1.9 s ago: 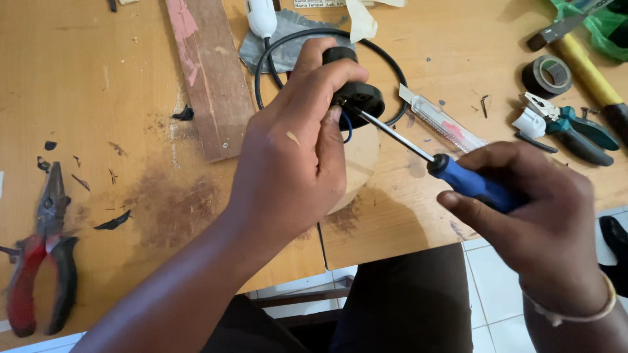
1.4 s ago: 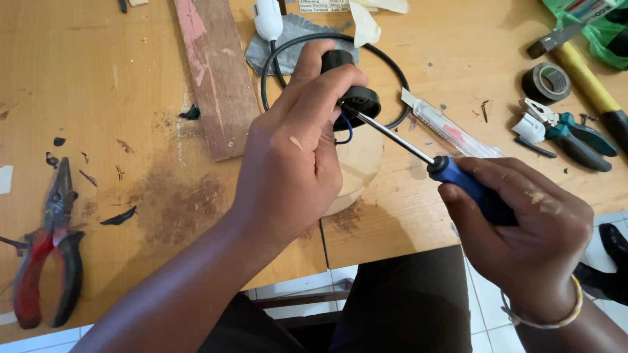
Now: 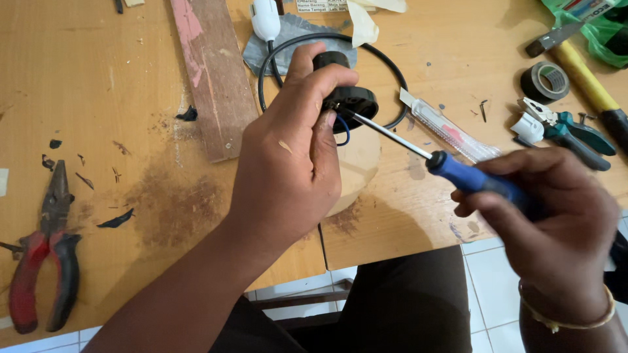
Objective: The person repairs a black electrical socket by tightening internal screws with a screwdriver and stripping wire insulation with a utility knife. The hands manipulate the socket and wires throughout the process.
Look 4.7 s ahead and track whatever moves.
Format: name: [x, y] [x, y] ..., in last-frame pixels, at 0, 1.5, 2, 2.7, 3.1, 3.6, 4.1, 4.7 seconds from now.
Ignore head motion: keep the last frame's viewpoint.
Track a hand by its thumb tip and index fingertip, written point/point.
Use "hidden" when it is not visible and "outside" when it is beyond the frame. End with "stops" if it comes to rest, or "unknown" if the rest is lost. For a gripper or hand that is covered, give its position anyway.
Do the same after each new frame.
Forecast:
black lamp socket: [342, 93] [338, 92] [336, 95] [346, 94] [346, 92] [353, 94] stops
blue-handled screwdriver: [440, 163] [421, 165] [475, 150] [414, 129] stops
thin black wire: hidden hidden [334, 142] [334, 142] [334, 142] [334, 142] [334, 142] [346, 140]
left hand: [322, 123]/[353, 85] [323, 113]/[347, 76] [319, 114]/[345, 83] [340, 119]/[352, 82] [328, 129]/[352, 81] [336, 125]/[357, 80] [328, 118]/[358, 88] [333, 124]/[365, 95]
right hand: [470, 199]/[498, 173] [469, 194]/[446, 178] [500, 187]/[518, 172] [417, 128]/[426, 123] [361, 108]/[365, 111] [362, 110]/[363, 113] [412, 141]/[412, 139] [388, 137]/[393, 123]

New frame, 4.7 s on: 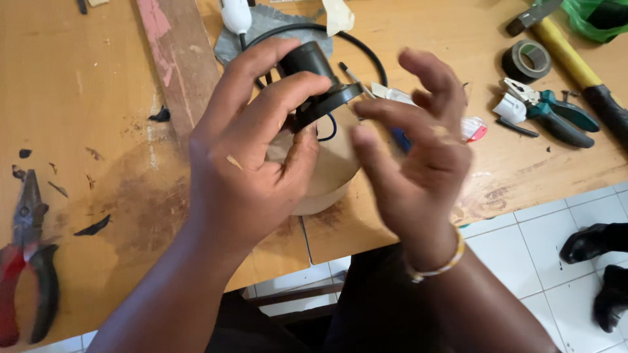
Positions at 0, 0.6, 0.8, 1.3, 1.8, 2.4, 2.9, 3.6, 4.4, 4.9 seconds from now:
thin black wire: [310, 132] [322, 130] [326, 127] [340, 127] [344, 129] [353, 129] [354, 129] [350, 125] [343, 120] [349, 130]
left hand: [296, 116]/[323, 84] [299, 114]/[305, 70] [299, 111]/[305, 70] [312, 113]/[314, 75] [289, 116]/[326, 75] [342, 125]/[346, 128] [344, 120]/[347, 125] [342, 120]/[346, 122] [330, 124]/[336, 119] [337, 122]/[344, 127]
right hand: [356, 127]/[361, 112] [333, 111]/[339, 106] [338, 120]/[343, 119] [344, 129]/[359, 125] [368, 125]/[369, 123] [375, 126]/[368, 128] [374, 128]/[368, 117] [355, 136]/[362, 129] [378, 128]/[384, 133] [357, 129]/[350, 121]

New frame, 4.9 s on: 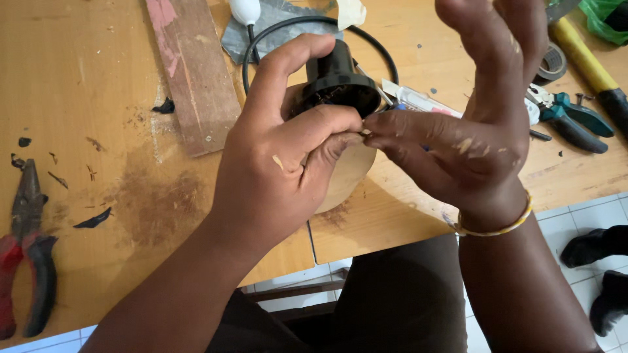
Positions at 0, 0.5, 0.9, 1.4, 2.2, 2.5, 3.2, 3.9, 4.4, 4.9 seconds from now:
black lamp socket: [337, 81] [335, 81] [337, 83] [336, 85] [331, 83] [340, 85] [352, 99] [328, 82] [328, 90] [333, 95]
blue-handled screwdriver: [398, 109] [398, 109] [398, 109] [398, 109] [398, 109] [398, 109] [398, 109] [398, 109] [447, 114] [472, 123]
thin black wire: [363, 131] [365, 131] [368, 134] [369, 134] [362, 127] [370, 129] [379, 148] [347, 118] [356, 121] [365, 125]
left hand: [350, 123]/[357, 128] [348, 123]/[358, 132] [345, 125]/[359, 132] [347, 124]/[356, 135] [345, 122]/[349, 125] [345, 124]/[355, 131] [359, 134]/[362, 144] [348, 143]/[347, 98] [306, 137]/[337, 99] [359, 124]/[362, 117]
right hand: [372, 131]/[364, 122] [395, 128]/[391, 124] [391, 128]/[383, 117] [395, 133]/[390, 128] [453, 109]/[441, 105] [416, 139]/[413, 124] [395, 156]/[389, 149] [473, 132]/[484, 123] [437, 144]/[452, 128] [439, 150]/[441, 132]

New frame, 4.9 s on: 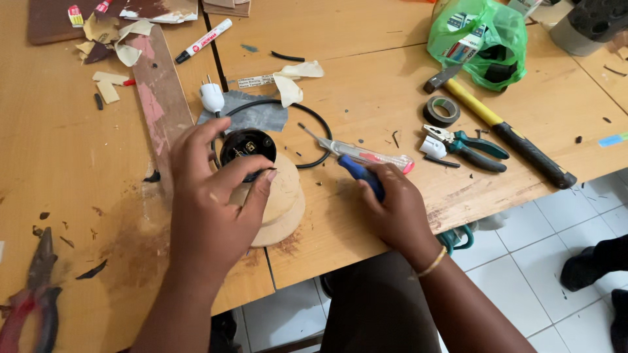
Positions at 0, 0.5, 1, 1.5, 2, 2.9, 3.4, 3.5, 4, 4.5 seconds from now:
black lamp socket: [247, 154] [240, 152] [245, 148] [249, 146] [247, 143] stops
blue-handled screwdriver: [344, 161] [336, 176] [320, 203] stops
clear and pink utility knife: [368, 156] [368, 156] [351, 147] [313, 180] [308, 177] [310, 182] [324, 163] [339, 155] [323, 159] [351, 150]
thin black wire: [273, 170] [262, 179] [261, 166] [262, 167] [264, 165] [264, 169] [266, 172] [267, 170] [276, 173] [263, 162]
left hand: [268, 170]/[270, 165] [254, 180]/[257, 173] [257, 173]/[262, 167] [257, 172]/[265, 169] [257, 174]/[271, 162] [258, 178]/[267, 174] [262, 177]/[268, 181] [262, 176]/[268, 179] [268, 181]/[270, 179] [257, 169]/[263, 163]
right hand: [361, 184]/[364, 171] [367, 204]/[368, 183] [345, 159]/[350, 148] [295, 182]/[284, 178] [289, 177]/[279, 175] [290, 177]/[280, 180] [309, 162]/[307, 174] [313, 160]/[307, 164] [280, 174]/[289, 173] [312, 161]/[321, 159]

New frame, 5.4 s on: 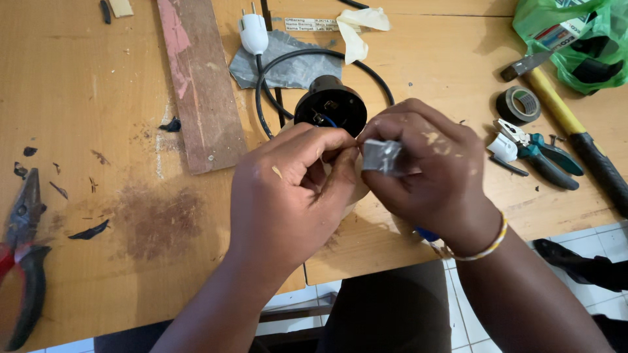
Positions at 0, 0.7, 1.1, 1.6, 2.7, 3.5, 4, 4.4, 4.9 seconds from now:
black lamp socket: [330, 107] [333, 105] [337, 105] [337, 104] [339, 104] [345, 107] [345, 105] [342, 110] [345, 103]
clear and pink utility knife: [388, 157] [431, 149] [394, 173] [387, 170] [389, 168] [442, 167] [383, 169] [468, 90] [455, 122]
thin black wire: [357, 144] [350, 146] [358, 147] [350, 146] [352, 145] [352, 159] [354, 159] [355, 159] [359, 137]
left hand: [351, 154]/[355, 155] [344, 152]/[353, 147] [349, 154]/[362, 144] [342, 156]/[361, 147] [348, 156]/[365, 143] [346, 162]/[347, 123] [350, 172]/[356, 126] [349, 165]/[356, 132] [358, 142]/[361, 130]
right hand: [369, 143]/[367, 134] [401, 166]/[408, 126] [384, 194]/[366, 167] [372, 187]/[357, 156] [375, 186]/[358, 155] [404, 179]/[402, 149] [377, 164]/[370, 148] [439, 86]/[437, 91] [444, 149]/[439, 121]

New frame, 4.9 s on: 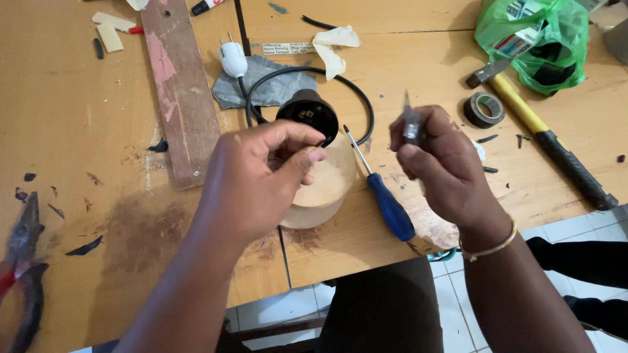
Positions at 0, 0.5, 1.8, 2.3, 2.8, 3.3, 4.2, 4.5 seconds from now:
black lamp socket: [307, 117] [317, 106] [310, 109] stops
clear and pink utility knife: [411, 127] [352, 133] [343, 146] [343, 143] stops
thin black wire: [322, 145] [317, 130] stops
left hand: [321, 150]/[324, 139] [311, 147]/[317, 119] [311, 161]/[317, 133] [314, 156]/[314, 128] stops
right hand: [404, 152]/[398, 128] [359, 149]/[355, 123] [336, 162]/[338, 134] [334, 159]/[338, 130] stops

